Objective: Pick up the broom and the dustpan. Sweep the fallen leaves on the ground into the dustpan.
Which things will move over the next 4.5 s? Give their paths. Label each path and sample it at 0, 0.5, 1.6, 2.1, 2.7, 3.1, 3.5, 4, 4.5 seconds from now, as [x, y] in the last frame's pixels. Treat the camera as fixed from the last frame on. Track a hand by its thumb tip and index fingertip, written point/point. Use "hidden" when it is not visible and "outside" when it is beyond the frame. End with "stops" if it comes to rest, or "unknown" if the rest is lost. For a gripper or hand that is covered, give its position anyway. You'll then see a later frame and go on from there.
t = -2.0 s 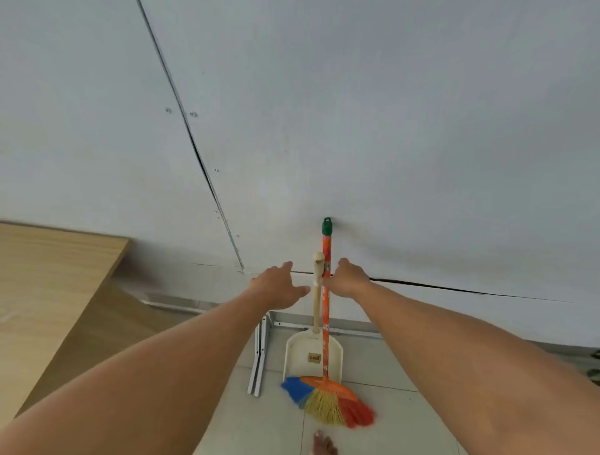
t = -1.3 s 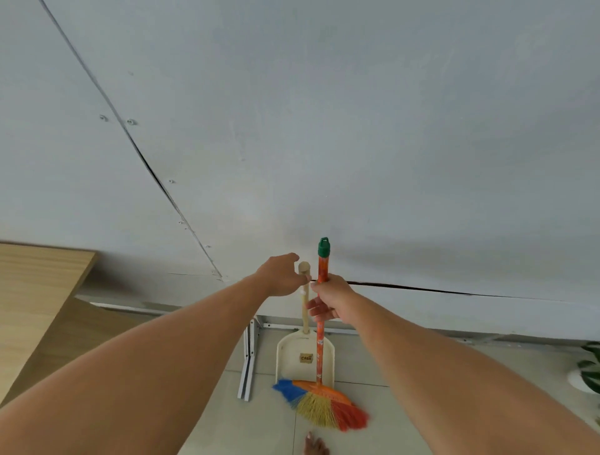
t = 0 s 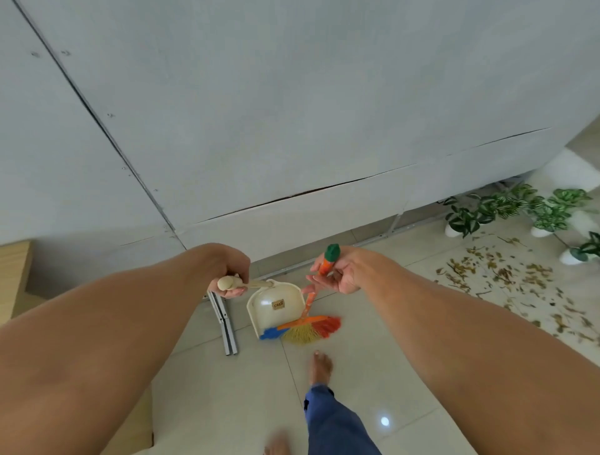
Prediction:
orange-handled multicolor broom: [309, 300] [370, 360] [583, 437] [575, 364] outside outside outside outside outside
cream long-handled dustpan: [272, 302] [299, 330] [469, 373] [472, 330] [491, 326] [524, 355] [567, 423] outside outside
pile of dry leaves: [511, 281] [511, 281] [511, 281] [511, 281] [511, 281] [511, 281] [511, 281] [511, 281] outside
left hand: [240, 287]/[241, 290] [287, 332]/[288, 327] [533, 398]/[544, 398] [538, 343]/[547, 342] [574, 339]/[578, 330] outside outside outside outside
right hand: [313, 279]/[313, 281] [378, 366]/[381, 368] outside outside outside outside outside outside outside

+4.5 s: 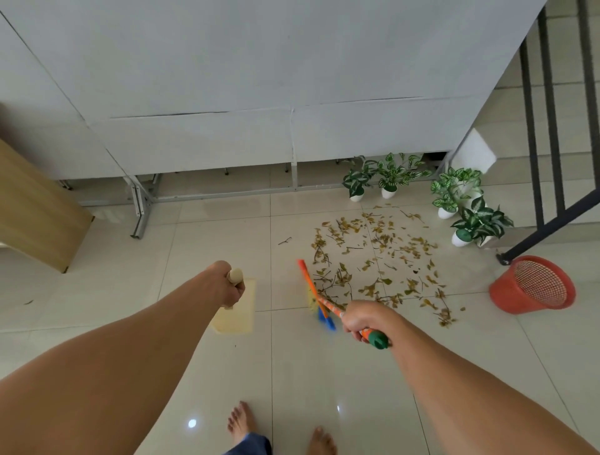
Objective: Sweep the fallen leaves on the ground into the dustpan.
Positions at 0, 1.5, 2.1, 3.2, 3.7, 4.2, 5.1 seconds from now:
orange-handled multicolor broom: [330, 306] [279, 189] [310, 184] [375, 173] [376, 173] [363, 169] [360, 157]
cream long-handled dustpan: [234, 303] [224, 195] [254, 191] [317, 169] [322, 165] [309, 161] [308, 146]
pile of dry leaves: [375, 261] [327, 185] [355, 186] [389, 189] [386, 188] [370, 182] [355, 179]
left hand: [230, 276]/[226, 282] [231, 174]/[230, 176] [257, 175]/[253, 179] [319, 151]/[318, 151] [322, 151]/[320, 153] [310, 146]/[308, 149] [309, 135]/[308, 132]
right hand: [350, 325]/[351, 323] [298, 198]/[297, 202] [324, 192]/[322, 196] [388, 182]/[385, 184] [387, 180]/[382, 179] [371, 178]/[365, 175] [369, 162]/[366, 161]

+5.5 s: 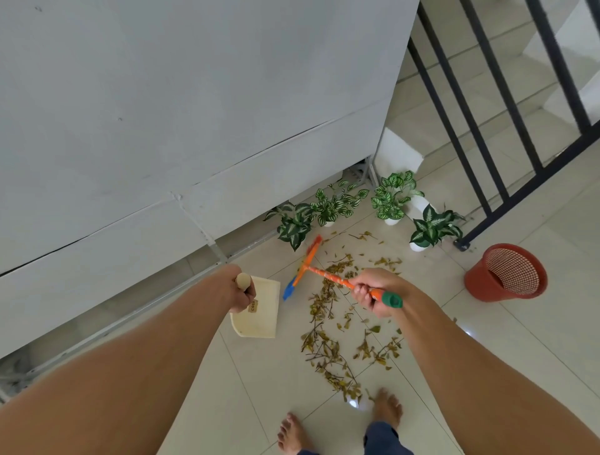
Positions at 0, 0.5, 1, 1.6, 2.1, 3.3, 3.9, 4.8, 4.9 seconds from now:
orange-handled multicolor broom: [325, 275] [377, 264] [413, 260] [398, 251] [408, 253] [411, 248] [425, 252] [428, 243] [436, 250]
cream long-handled dustpan: [253, 305] [301, 294] [345, 291] [344, 295] [351, 289] [355, 284] [363, 282] [379, 281] [379, 280]
pile of dry leaves: [342, 324] [382, 307] [415, 309] [416, 303] [417, 303] [416, 301] [425, 305] [423, 309] [424, 311]
left hand: [250, 282]/[246, 282] [294, 269]/[291, 267] [328, 269]/[329, 267] [331, 274]/[330, 275] [338, 267]/[335, 266] [344, 262]/[342, 263] [353, 259]/[350, 258] [361, 260]/[362, 256] [361, 258]/[361, 254]
right hand: [349, 284]/[347, 288] [401, 273]/[397, 277] [429, 264]/[429, 267] [417, 253]/[420, 256] [428, 255]/[431, 257] [424, 249]/[428, 251] [443, 255]/[440, 259] [437, 244]/[437, 243] [444, 252]/[442, 250]

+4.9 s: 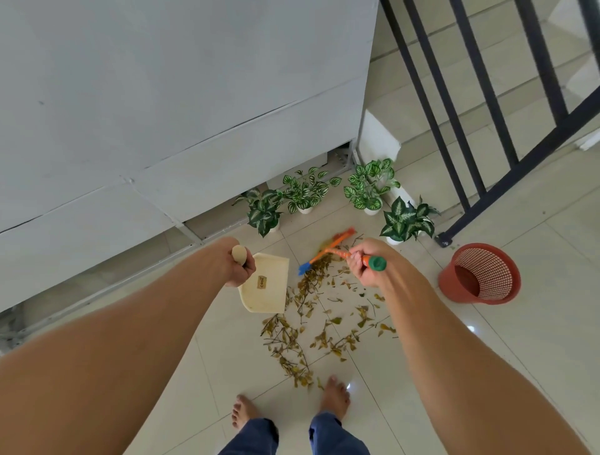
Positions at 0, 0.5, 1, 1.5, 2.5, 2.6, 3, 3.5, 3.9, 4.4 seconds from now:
orange-handled multicolor broom: [339, 253] [350, 254] [343, 279] [298, 277] [313, 329] [320, 336] [373, 361] [374, 385] [411, 390] [441, 446]
cream long-handled dustpan: [262, 281] [263, 274] [250, 284] [209, 303] [188, 320] [194, 325] [228, 342] [252, 358] [284, 380] [292, 413]
pile of dry leaves: [314, 316] [318, 317] [302, 332] [270, 351] [263, 364] [263, 369] [283, 376] [299, 390] [322, 399] [323, 430]
left hand: [247, 257]/[244, 254] [251, 248]/[247, 245] [239, 256]/[233, 252] [199, 270]/[192, 268] [189, 281]/[182, 280] [198, 286]/[192, 283] [220, 300]/[213, 295] [256, 311]/[249, 315] [279, 332]/[274, 334] [295, 363]/[292, 362]
right hand: [349, 255]/[345, 253] [359, 253]/[357, 252] [358, 279]/[345, 282] [313, 285]/[309, 290] [334, 337]/[323, 342] [343, 356]/[338, 363] [387, 401]/[386, 404] [409, 431]/[413, 443] [425, 441]/[425, 413] outside

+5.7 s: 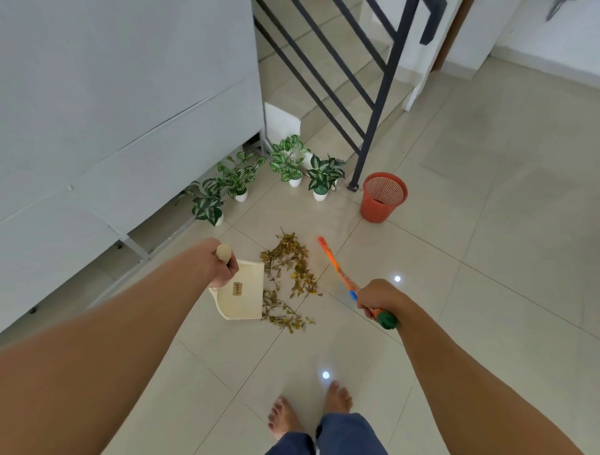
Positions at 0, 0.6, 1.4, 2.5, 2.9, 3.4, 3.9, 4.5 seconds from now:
orange-handled multicolor broom: [348, 282] [360, 302] [335, 343] [258, 336] [261, 304] [258, 277] [269, 244] [291, 210]
cream long-handled dustpan: [237, 288] [230, 324] [220, 384] [188, 374] [155, 358] [168, 341] [214, 292] [248, 267]
pile of dry leaves: [287, 279] [294, 297] [297, 334] [273, 289] [261, 273] [266, 255] [287, 240] [308, 229]
left hand: [224, 243]/[221, 244] [272, 392]/[261, 386] [266, 427]/[255, 414] [237, 405]/[225, 395] [149, 339]/[148, 337] [237, 399]/[232, 406] [184, 264]/[180, 261] [219, 249]/[217, 250]
right hand: [366, 305]/[363, 303] [379, 327]/[376, 328] [365, 364]/[360, 366] [296, 332]/[297, 330] [289, 308]/[287, 310] [280, 281]/[276, 284] [299, 242]/[295, 246] [310, 209]/[308, 214]

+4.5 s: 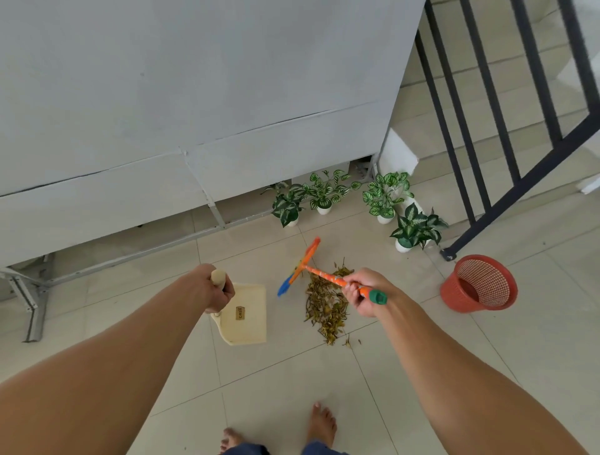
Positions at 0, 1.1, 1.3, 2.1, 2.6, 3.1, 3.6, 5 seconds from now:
orange-handled multicolor broom: [322, 274] [375, 282] [379, 276] [343, 260] [314, 291] [317, 316] [368, 350] [377, 318]
cream long-handled dustpan: [240, 312] [267, 303] [275, 307] [268, 306] [219, 311] [212, 314] [238, 308] [255, 324]
pile of dry leaves: [327, 303] [342, 305] [347, 305] [331, 309] [298, 310] [295, 324] [301, 320] [325, 316]
left hand: [225, 280]/[221, 281] [254, 275]/[251, 274] [263, 276]/[261, 276] [250, 281]/[248, 278] [212, 287]/[210, 284] [213, 289]/[210, 288] [231, 278]/[231, 276] [248, 374]/[243, 363]
right hand: [342, 284]/[337, 287] [387, 285]/[384, 282] [402, 285]/[402, 285] [356, 270]/[352, 267] [325, 302]/[321, 297] [329, 331]/[322, 328] [369, 392]/[369, 392] [404, 352]/[411, 359]

